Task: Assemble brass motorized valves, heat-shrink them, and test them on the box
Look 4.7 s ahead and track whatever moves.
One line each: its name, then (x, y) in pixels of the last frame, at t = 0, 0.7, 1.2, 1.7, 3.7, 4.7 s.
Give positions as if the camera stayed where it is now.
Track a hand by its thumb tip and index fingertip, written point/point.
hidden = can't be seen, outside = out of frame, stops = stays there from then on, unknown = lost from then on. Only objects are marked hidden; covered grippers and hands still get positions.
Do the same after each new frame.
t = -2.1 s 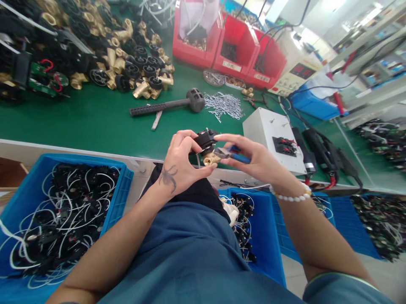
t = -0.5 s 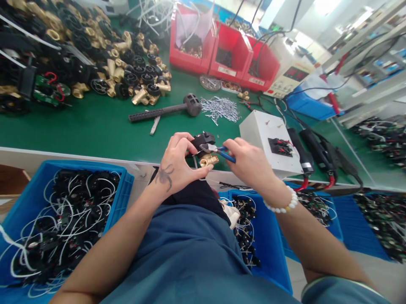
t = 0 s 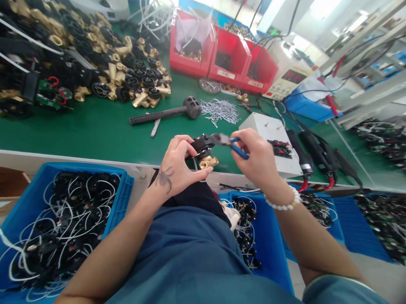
black motorized valve with brass body: (204, 150) (207, 152) (235, 160) (228, 162) (222, 168) (206, 153)
blue-handled cutting pliers: (231, 144) (222, 147) hidden hidden hidden (229, 150)
left hand: (206, 167)/(194, 157) (208, 170)/(199, 160) (238, 182)/(239, 174) (241, 157)/(226, 149) (214, 144)/(215, 152) (208, 170)/(202, 155)
right hand: (235, 149)/(225, 144) (216, 145)/(219, 136) (242, 160)/(237, 136) (246, 160)/(230, 140) unknown

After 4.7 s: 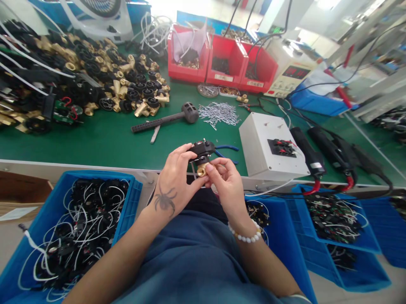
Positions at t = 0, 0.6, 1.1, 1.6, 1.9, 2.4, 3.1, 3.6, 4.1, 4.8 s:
black motorized valve with brass body: (202, 156) (199, 156) (198, 155) (199, 153) (199, 153) (200, 153) (199, 154) (207, 158) (223, 162) (211, 164)
blue-handled cutting pliers: (223, 153) hidden hidden (225, 144) (249, 130) (243, 145) (226, 154) hidden hidden (229, 155)
left hand: (205, 174)/(197, 159) (206, 172)/(194, 160) (206, 171)/(193, 161) (203, 171)/(190, 160) (204, 170)/(191, 160) (205, 171)/(192, 162) (204, 171)/(191, 162) (213, 177)/(201, 161) (216, 171)/(222, 171) (220, 155)/(207, 151)
right hand: (205, 165)/(210, 167) (202, 170)/(195, 157) (207, 162)/(203, 148) (221, 146)/(220, 151) (234, 145)/(228, 135) (239, 150)/(229, 146) (233, 155)/(225, 151) (216, 152)/(216, 140) (229, 164)/(227, 140) (248, 132)/(244, 125)

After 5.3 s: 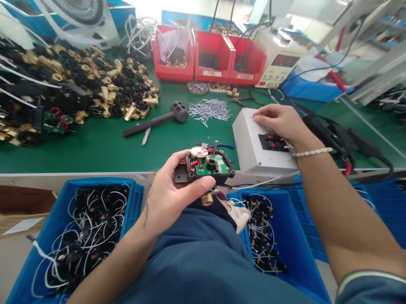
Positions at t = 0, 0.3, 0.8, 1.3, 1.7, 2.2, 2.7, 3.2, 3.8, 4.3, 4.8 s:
black motorized valve with brass body: (206, 169) (218, 182) (215, 181) (210, 180) (206, 175) (209, 172) (208, 172) (206, 171) (198, 167) (201, 173) (198, 176)
left hand: (215, 174)/(202, 153) (235, 205)/(213, 162) (231, 203)/(209, 161) (226, 195)/(200, 158) (194, 159)/(202, 158) (196, 156)/(205, 160) (193, 156)/(204, 161) (193, 155)/(202, 158) (179, 157)/(202, 154) (178, 161)/(203, 161) (178, 165)/(205, 158)
right hand: (253, 118)/(253, 118) (253, 116)/(253, 114) (257, 112)/(255, 115) (258, 111)/(255, 115) (261, 106)/(258, 117) (260, 106)/(258, 118) (260, 106)/(258, 118) (260, 106)/(258, 118) (262, 100)/(258, 118) stops

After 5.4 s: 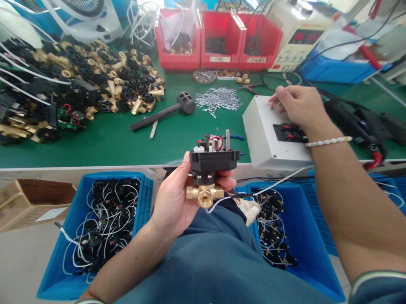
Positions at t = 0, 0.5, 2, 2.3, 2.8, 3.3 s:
black motorized valve with brass body: (211, 170) (211, 166) (186, 175) (194, 179) (197, 180) (197, 180)
left hand: (188, 154)/(215, 149) (189, 154)/(214, 151) (185, 166)/(209, 160) (195, 168)/(217, 169) (203, 169)/(218, 168) (210, 165)/(224, 168)
right hand: (275, 88)/(267, 102) (272, 94)/(268, 104) (261, 99)/(266, 102) (271, 94)/(266, 101) (275, 91)/(271, 98) (274, 89)/(268, 100)

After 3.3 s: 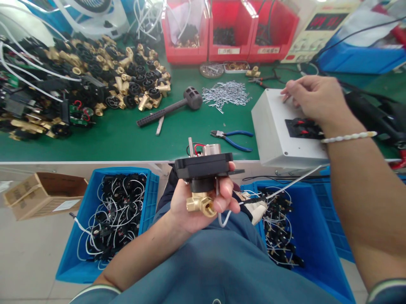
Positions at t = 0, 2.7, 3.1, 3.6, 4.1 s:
black motorized valve with brass body: (204, 177) (378, 262) (319, 243) hidden hidden
left hand: (217, 161)/(233, 164) (291, 222)/(278, 212) (287, 226)/(262, 214) (276, 222)/(255, 211) (273, 220)/(254, 212)

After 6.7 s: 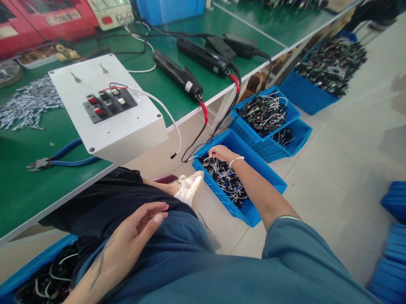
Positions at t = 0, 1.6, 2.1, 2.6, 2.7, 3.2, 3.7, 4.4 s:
white test cable with black connector: (166, 111) (157, 165) (109, 178) (68, 196) (55, 202) hidden outside (15, 159)
right hand: (206, 156)/(206, 154) (142, 167)/(148, 162) (100, 165)/(112, 171) (63, 191)/(89, 188) (50, 200)/(77, 193) outside unknown

